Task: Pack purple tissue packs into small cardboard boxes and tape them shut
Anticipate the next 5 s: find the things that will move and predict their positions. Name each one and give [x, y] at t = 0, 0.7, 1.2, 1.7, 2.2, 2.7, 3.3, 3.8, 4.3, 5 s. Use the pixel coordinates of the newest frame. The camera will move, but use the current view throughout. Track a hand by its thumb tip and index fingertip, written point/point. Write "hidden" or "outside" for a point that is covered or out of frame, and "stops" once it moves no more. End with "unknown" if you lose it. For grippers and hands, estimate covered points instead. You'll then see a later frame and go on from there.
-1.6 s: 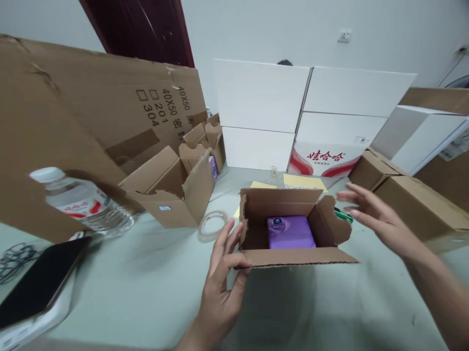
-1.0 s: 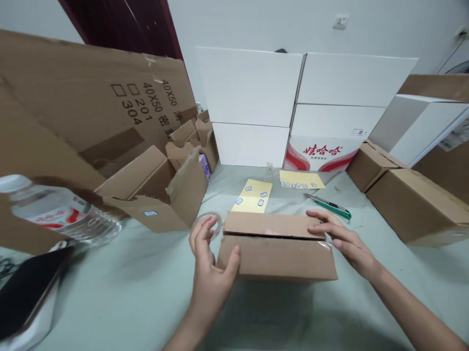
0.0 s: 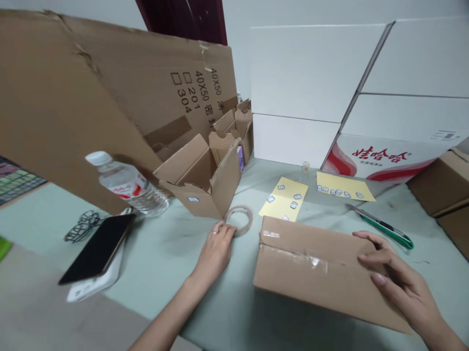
small brown cardboard box: [326, 273] [324, 274] [343, 306] stops
roll of clear tape: [238, 220] [287, 211] [333, 236] [333, 247] [333, 250] [334, 262] [331, 265] [335, 243] [369, 276] [359, 295]
left hand: [227, 240]/[239, 233] [286, 235]/[286, 212] [343, 265]/[330, 254] [340, 276]/[342, 271] [338, 280]/[344, 276] [333, 277]/[328, 280] [328, 279]/[322, 278] [349, 288]/[364, 267] [304, 248]/[304, 252] [362, 315]/[352, 316]
right hand: [370, 271]/[361, 265] [368, 267]/[357, 261] [378, 262]/[371, 255] [358, 268]/[343, 270] [360, 268]/[347, 275] [366, 264]/[331, 257] [367, 268]/[334, 259] [349, 275]/[359, 273] [423, 300]/[390, 263] [381, 316]/[348, 291]

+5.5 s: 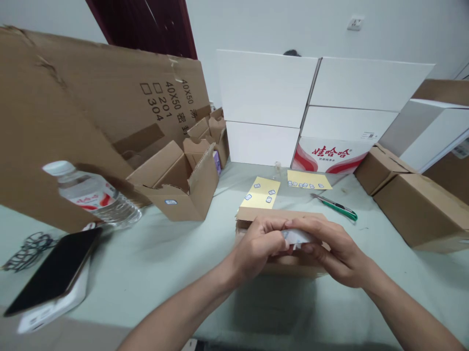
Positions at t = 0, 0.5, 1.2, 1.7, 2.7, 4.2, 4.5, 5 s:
small brown cardboard box: [289, 255] [289, 255] [289, 255] [289, 255] [289, 255] [284, 252] [283, 249] [281, 250]
roll of clear tape: [297, 237] [297, 238] [297, 239] [290, 220] [278, 221] [273, 222] [264, 227] [257, 228]
left hand: [287, 249]/[287, 251] [288, 246]/[290, 252] [284, 249]/[291, 255] [280, 239]/[287, 233] [270, 224]/[266, 224] [274, 218]/[268, 224] [259, 228]/[255, 235] [254, 224]/[253, 223]
right hand: [304, 246]/[284, 227] [304, 248]/[284, 228] [304, 248]/[285, 228] [321, 214]/[317, 197] [310, 206]/[311, 217] [290, 239]/[285, 230] [288, 276]/[276, 230] [292, 269]/[271, 236]

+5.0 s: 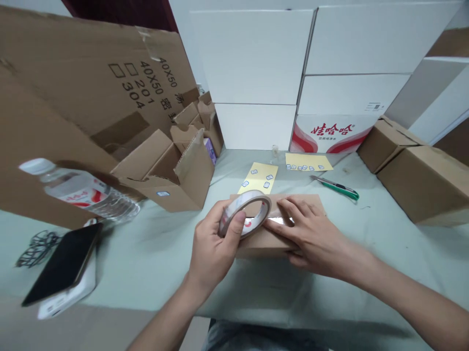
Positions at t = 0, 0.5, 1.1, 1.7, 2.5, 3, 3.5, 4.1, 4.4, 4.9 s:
small brown cardboard box: [277, 234] [279, 233] [284, 228] [284, 228] [284, 228] [284, 228] [289, 227] [287, 246] [275, 243] [263, 249]
roll of clear tape: [245, 214] [242, 216] [240, 215] [237, 214] [200, 192] [225, 204] [213, 193] [213, 193] [213, 193] hidden
green utility knife: [336, 188] [336, 188] [334, 188] [319, 223] [333, 181] [306, 193] [312, 199] stops
blue-bordered white sticker: hidden hidden hidden hidden [266, 184] [266, 184] [266, 184] [269, 183] [269, 179] [308, 224]
left hand: [242, 210]/[243, 209] [229, 229]/[235, 227] [225, 230]/[233, 224] [223, 230]/[228, 224] [185, 195]/[201, 201] [221, 194]/[220, 192] [288, 266]/[283, 197] [287, 288]/[313, 230] [242, 284]/[289, 210] [204, 264]/[255, 190]
right hand: [289, 252]/[266, 221] [286, 257]/[268, 219] [334, 190]/[338, 185] [342, 241]/[328, 219] [338, 196]/[338, 183] [322, 205]/[320, 198] [294, 185]/[292, 185] [262, 185]/[263, 179] [263, 178]/[264, 174] [311, 225]/[310, 232]

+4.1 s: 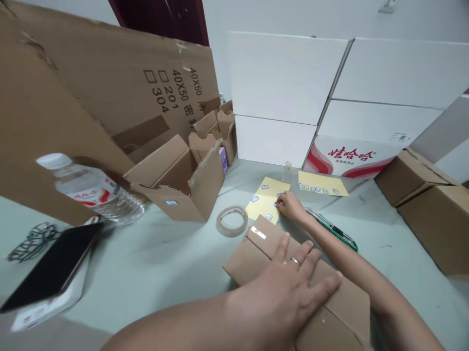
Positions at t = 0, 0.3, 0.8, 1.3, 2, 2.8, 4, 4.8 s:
small brown cardboard box: [300, 288] [290, 288] [276, 292] [276, 298] [278, 302] [280, 301] [260, 295] [298, 277]
blue-bordered white sticker: [280, 202] [281, 198] [356, 297] [335, 349] [343, 281] [335, 334] [273, 330] hidden
left hand: outside/[336, 277] [253, 350]/[313, 252] [208, 308]/[275, 220] [221, 316]/[275, 220] [216, 328]/[281, 228] [223, 332]/[284, 230] [196, 295]/[267, 224] [287, 337]/[322, 263]
right hand: [272, 203]/[273, 197] [274, 196]/[275, 192] [351, 288]/[352, 301] [340, 342]/[339, 350] [317, 335]/[360, 296] [346, 346]/[337, 339] outside/[270, 349] [325, 337]/[354, 263]

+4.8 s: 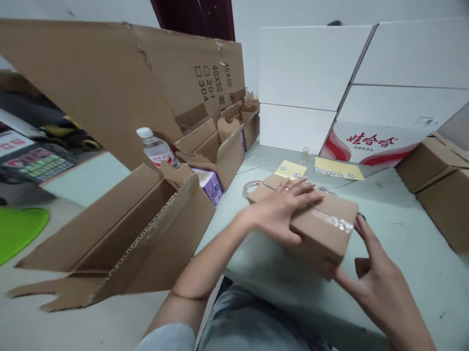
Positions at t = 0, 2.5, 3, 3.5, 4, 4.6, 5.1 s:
small brown cardboard box: [132, 239] [315, 212] [313, 208] [307, 210] [307, 210] [307, 210] [309, 206]
purple tissue pack: [209, 185] [209, 185] [180, 199] [285, 134] [327, 186] [307, 215] [307, 215]
blue-bordered white sticker: hidden hidden [398, 246] hidden hidden [334, 203] hidden
left hand: [298, 244]/[327, 201] [258, 237]/[273, 214] [193, 209]/[149, 196] [313, 147]/[240, 89] [263, 193]/[244, 149] [249, 210]/[240, 184] [264, 221]/[273, 217]

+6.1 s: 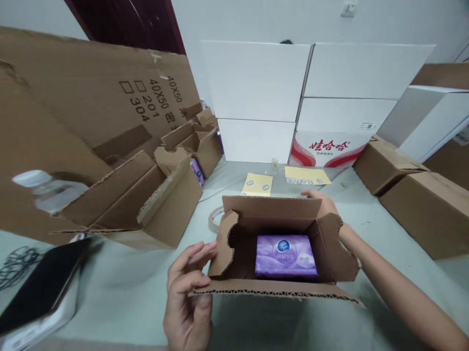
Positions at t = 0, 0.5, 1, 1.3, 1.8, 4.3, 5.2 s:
roll of clear tape: [215, 218] [215, 218] [215, 218] [215, 218] hidden [207, 219] [191, 234]
left hand: [201, 288]/[210, 284] [212, 274]/[215, 275] [261, 266]/[265, 232] [264, 274]/[274, 221] [255, 267]/[271, 220] [214, 223]/[216, 214] [220, 234]/[224, 238]
right hand: [299, 202]/[298, 197] [305, 234]/[303, 204] [320, 232]/[304, 231] [322, 230]/[303, 228] [318, 249]/[315, 237] unknown

